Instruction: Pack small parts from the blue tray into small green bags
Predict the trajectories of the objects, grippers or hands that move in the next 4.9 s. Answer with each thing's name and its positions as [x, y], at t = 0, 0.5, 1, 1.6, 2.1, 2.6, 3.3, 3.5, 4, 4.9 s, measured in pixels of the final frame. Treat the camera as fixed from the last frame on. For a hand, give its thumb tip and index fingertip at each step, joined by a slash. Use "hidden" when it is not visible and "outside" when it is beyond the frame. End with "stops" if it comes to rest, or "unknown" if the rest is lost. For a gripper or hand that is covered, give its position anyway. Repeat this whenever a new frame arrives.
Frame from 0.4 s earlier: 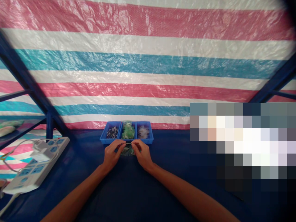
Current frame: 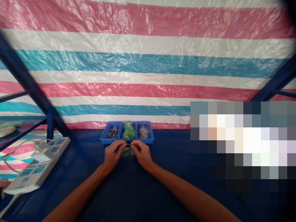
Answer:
left hand: [124, 146]/[126, 144] [126, 146]/[127, 145] [123, 145]/[125, 143] [123, 143]/[122, 136] [123, 144]/[126, 141] [124, 144]/[126, 139] [124, 145]/[126, 140] [124, 145]/[126, 140] [125, 146]/[126, 140] [126, 146]/[127, 145]

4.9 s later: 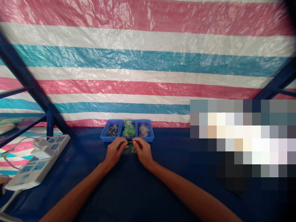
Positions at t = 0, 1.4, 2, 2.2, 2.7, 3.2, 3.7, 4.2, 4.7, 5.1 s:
right hand: [135, 143]/[132, 142] [133, 144]/[129, 145] [135, 142]/[131, 142] [135, 142]/[130, 143] [136, 142]/[132, 142] [132, 145]/[130, 145] [130, 147]/[129, 148] [133, 144]/[132, 146] stops

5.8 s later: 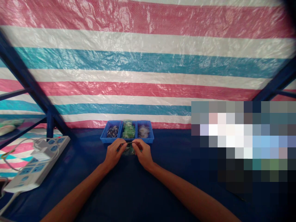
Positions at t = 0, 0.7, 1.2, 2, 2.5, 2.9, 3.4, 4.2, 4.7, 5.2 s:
small green plastic bag: [129, 150] [129, 150] [129, 150] [129, 150] [129, 150] [129, 150] [128, 149] [132, 147] [129, 145] [128, 145]
left hand: [126, 145]/[127, 146] [127, 146]/[128, 145] [124, 146]/[126, 143] [124, 146]/[127, 143] [125, 147]/[127, 145] [124, 147]/[127, 147] [125, 145]/[127, 143] [130, 150]/[132, 148] [126, 145]/[128, 143] [124, 143]/[124, 137]
right hand: [134, 144]/[132, 144] [133, 144]/[132, 147] [136, 143]/[132, 143] [131, 150]/[132, 146] [132, 150]/[133, 148] [132, 149]/[132, 148] [132, 147]/[131, 148] [136, 143]/[134, 146] [136, 143]/[135, 140] [133, 146]/[131, 146]

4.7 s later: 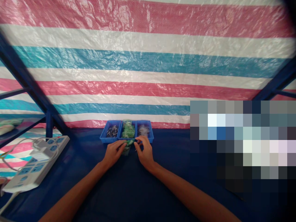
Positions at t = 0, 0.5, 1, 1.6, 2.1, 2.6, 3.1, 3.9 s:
left hand: [125, 145]/[128, 143] [124, 143]/[124, 136] [126, 142]/[125, 135] [126, 143]/[125, 149] [125, 141]/[126, 148] [128, 146]/[128, 148] [128, 145]/[126, 136] [127, 145]/[127, 144]
right hand: [136, 143]/[135, 140] [133, 146]/[131, 146] [132, 147]/[129, 141] [135, 143]/[133, 141] [134, 145]/[129, 142] [134, 145]/[132, 143] [134, 145]/[130, 142] [136, 144]/[133, 138]

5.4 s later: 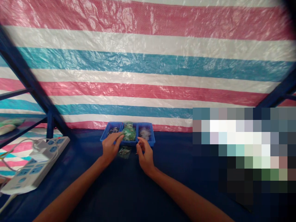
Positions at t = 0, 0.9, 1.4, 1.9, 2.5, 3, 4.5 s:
left hand: [123, 137]/[125, 134] [131, 127]/[132, 125] [131, 138]/[132, 134] [128, 135]/[133, 134] [125, 133]/[128, 130] [123, 146]/[127, 143] [126, 149]/[128, 148]
right hand: [139, 145]/[138, 139] [139, 146]/[135, 144] [140, 146]/[136, 145] [140, 154]/[138, 153] [134, 151]/[133, 150] [135, 147]/[133, 147] [134, 148]/[132, 148]

